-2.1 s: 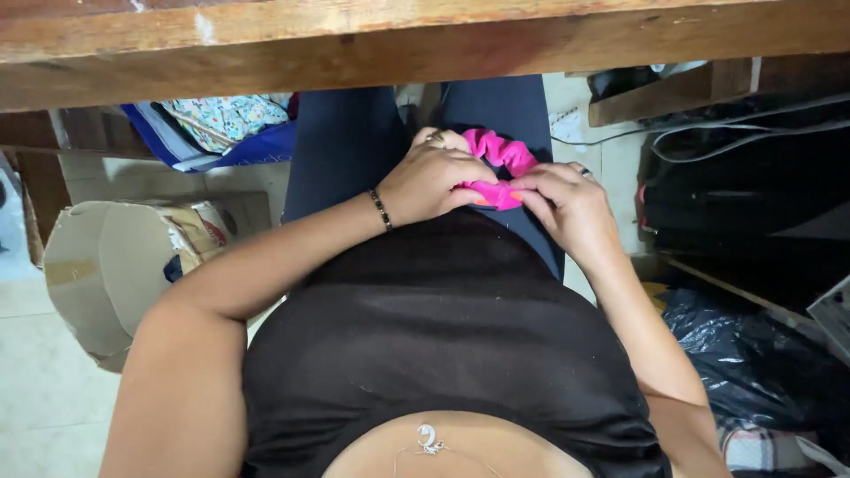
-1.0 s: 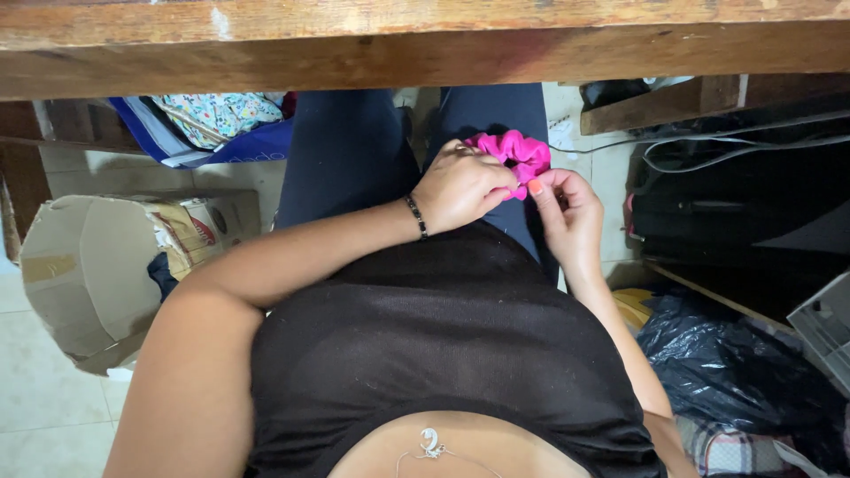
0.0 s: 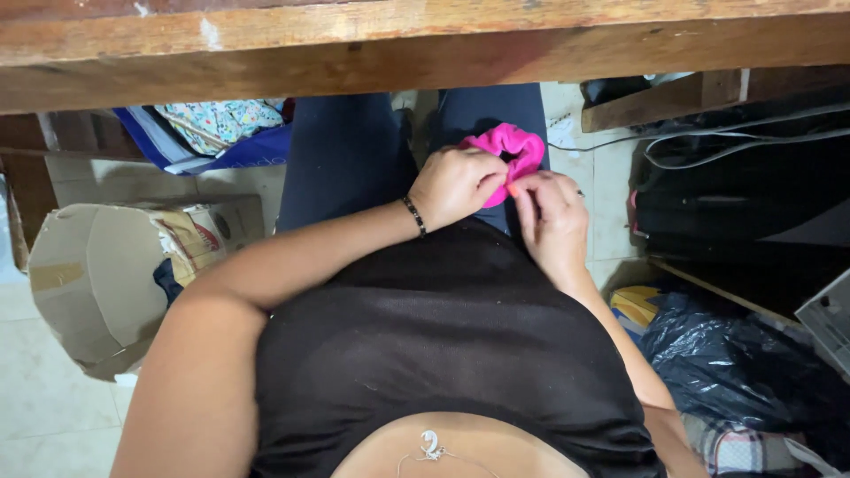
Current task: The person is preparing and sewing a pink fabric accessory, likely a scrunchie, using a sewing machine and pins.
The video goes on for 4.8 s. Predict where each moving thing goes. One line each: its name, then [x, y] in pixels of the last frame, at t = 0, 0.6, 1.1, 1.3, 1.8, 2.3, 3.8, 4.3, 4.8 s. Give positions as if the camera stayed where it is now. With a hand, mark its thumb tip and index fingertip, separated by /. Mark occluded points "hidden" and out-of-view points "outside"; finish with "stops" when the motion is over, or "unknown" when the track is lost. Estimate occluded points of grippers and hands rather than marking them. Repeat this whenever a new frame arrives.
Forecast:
left hand: [507, 176]/[503, 179] [505, 173]/[504, 167] [493, 169]/[499, 150] [497, 178]/[497, 155] [499, 179]/[490, 158] [497, 172]/[487, 167] [505, 180]/[505, 175] [495, 169]/[503, 158] [496, 169]/[501, 163]
right hand: [512, 187]/[515, 186] [508, 194]/[512, 194] [504, 185]/[519, 178] [507, 181]/[517, 182] [508, 192]/[513, 188] [517, 179]/[520, 175] [515, 180]/[524, 181] [522, 182]/[529, 173] [508, 173]/[516, 174]

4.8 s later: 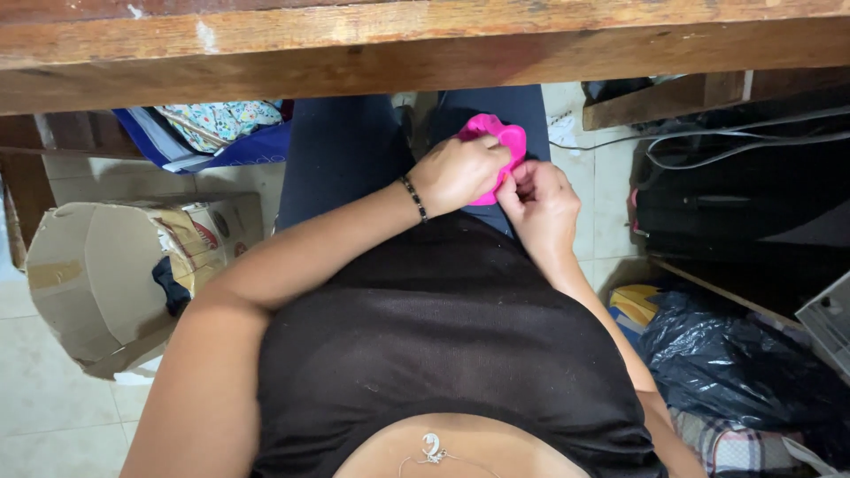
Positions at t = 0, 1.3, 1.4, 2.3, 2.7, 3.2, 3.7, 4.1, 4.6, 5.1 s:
pink fabric scrunchie: [501, 150] [490, 169] [485, 168] [486, 171] [488, 170] [487, 168] [502, 182] [505, 191] stops
left hand: [496, 170]/[500, 164] [488, 186]/[499, 160] [480, 183]/[488, 160] [486, 196]/[482, 170] [488, 178]/[484, 166] [486, 180]/[481, 169] [500, 207]/[510, 156] [481, 189]/[501, 158] [492, 197]/[504, 163] [502, 195]/[500, 179]
right hand: [508, 175]/[516, 176] [503, 189]/[510, 175] [497, 192]/[503, 177] [504, 185]/[506, 185] [500, 186]/[500, 187] [495, 186]/[500, 188] [534, 192]/[530, 184] [537, 200]/[543, 197] [519, 196]/[522, 184] [518, 186]/[519, 185]

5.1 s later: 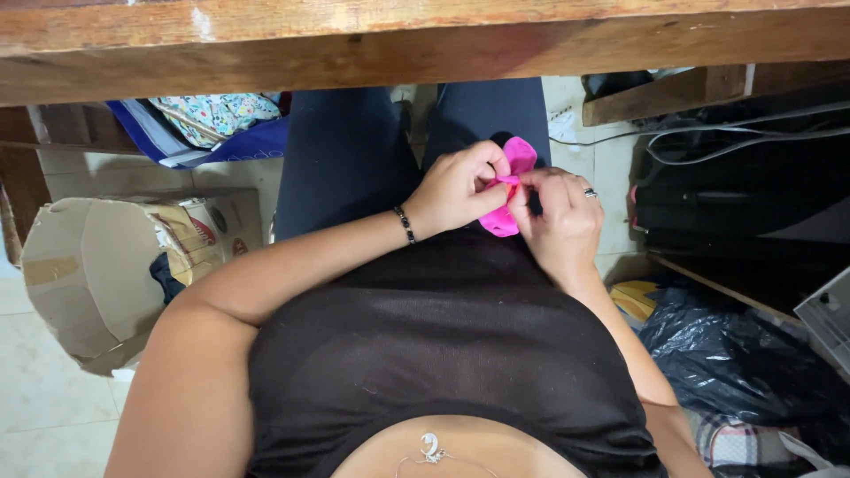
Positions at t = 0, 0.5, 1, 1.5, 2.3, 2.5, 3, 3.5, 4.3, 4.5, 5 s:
pink fabric scrunchie: [509, 185] [509, 187] [507, 185] [506, 185] [508, 186] [509, 185] [511, 189] [517, 193] [522, 200] stops
left hand: [505, 190]/[504, 174] [502, 184]/[510, 167] [508, 188]/[511, 176] [501, 177]/[504, 165] [502, 179]/[502, 167] [499, 176]/[503, 148] [504, 184]/[503, 170] [492, 185]/[511, 166] [508, 188]/[512, 158] [512, 203]/[521, 176] [513, 201]/[512, 198]
right hand: [522, 181]/[524, 180] [521, 188]/[530, 184] [525, 186]/[527, 185] [529, 189]/[539, 187] [520, 185]/[517, 186] [526, 189]/[534, 181] [512, 197]/[515, 203] [532, 201]/[539, 191] [542, 206]/[546, 201] [540, 207]/[544, 203] [525, 209]/[534, 205]

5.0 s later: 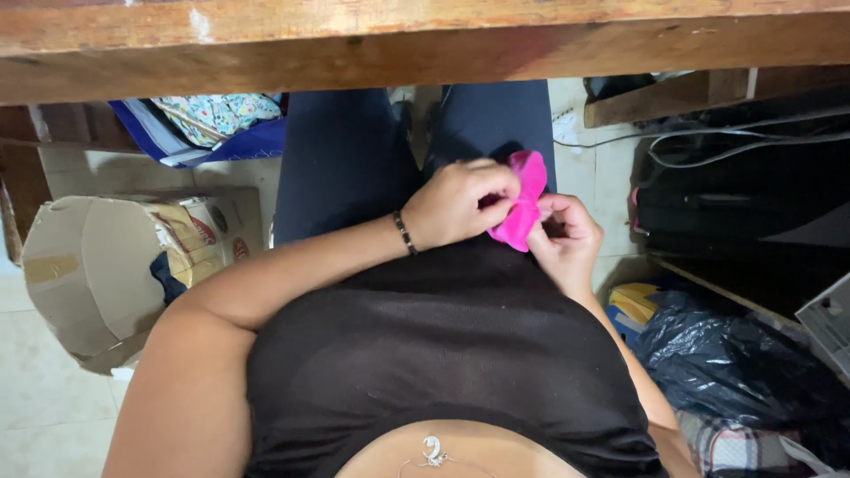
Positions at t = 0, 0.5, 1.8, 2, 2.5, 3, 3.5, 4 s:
pink fabric scrunchie: [522, 200] [518, 199] [525, 181] [530, 175] [523, 170] [523, 177] [522, 175] [500, 216]
left hand: [512, 202]/[511, 199] [512, 200]/[516, 187] [502, 220]/[500, 194] [505, 223]/[504, 188] [505, 200]/[497, 189] [495, 195]/[491, 185] [502, 200]/[497, 183] [491, 261]/[484, 206]
right hand: [524, 211]/[533, 207] [525, 205]/[537, 200] [528, 172]/[547, 144] [541, 163]/[558, 143] [507, 208]/[508, 188] [517, 206]/[519, 183] [520, 200]/[520, 181] [521, 235]/[509, 202]

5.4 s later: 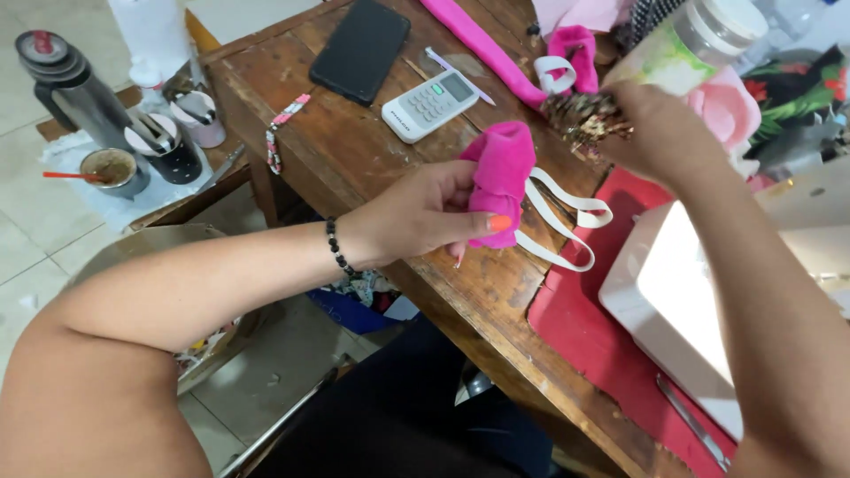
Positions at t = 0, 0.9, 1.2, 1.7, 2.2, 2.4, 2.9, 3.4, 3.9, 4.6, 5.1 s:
pink fabric scrunchie: [499, 182] [538, 174] [534, 177] [527, 179] [532, 187] [534, 189] [535, 194] [540, 195] [542, 198] [542, 203] [544, 209]
black pincushion with white straps: [584, 119] [582, 216] stops
sewing pin: hidden hidden hidden [578, 198] [564, 201] [556, 207] [558, 212] [560, 214] hidden hidden hidden
left hand: [500, 225]/[505, 213] [550, 181]/[548, 193] [540, 180]/[542, 196] [537, 194]/[534, 200] [537, 208]/[530, 210] [536, 212]/[508, 212] [535, 218]/[539, 202] [536, 217]/[542, 194] [531, 222]/[542, 197] [530, 229]/[545, 210] [527, 232]/[542, 209]
right hand: [608, 147]/[603, 100] [556, 214]/[551, 203] [555, 210]/[557, 204] [585, 211]/[600, 209] [580, 207]/[605, 202] [581, 212]/[591, 217] [572, 211]/[602, 214] [571, 216]/[578, 207] [570, 221]/[573, 219] [578, 232]/[577, 227] [592, 233]/[583, 230]

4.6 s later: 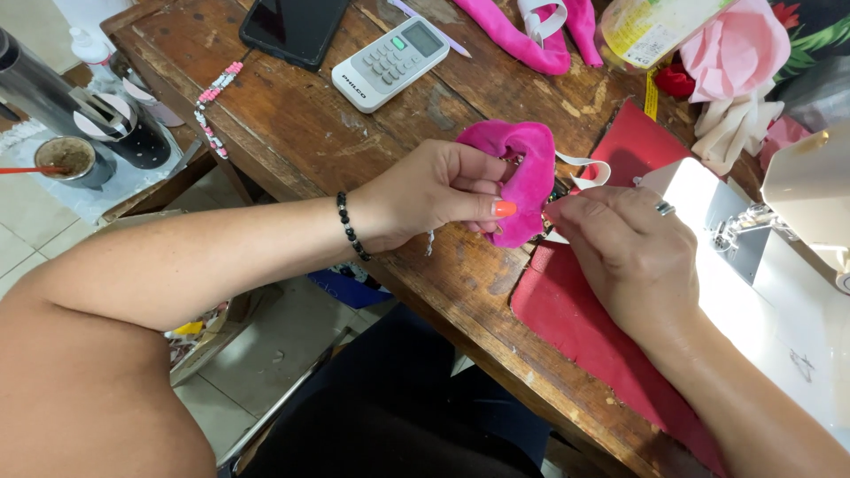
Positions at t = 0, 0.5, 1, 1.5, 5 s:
pink fabric scrunchie: [518, 179] [521, 185] [522, 188] outside hidden
long pink fabric tube: [519, 44] [519, 44] [519, 44] [519, 44] [498, 378]
left hand: [504, 211]/[522, 186] [502, 214]/[520, 184] [510, 221]/[516, 208] outside unknown
right hand: [560, 211]/[558, 206] [576, 212]/[566, 209] [551, 235]/[550, 227] [507, 409]/[504, 381] outside/[814, 459]

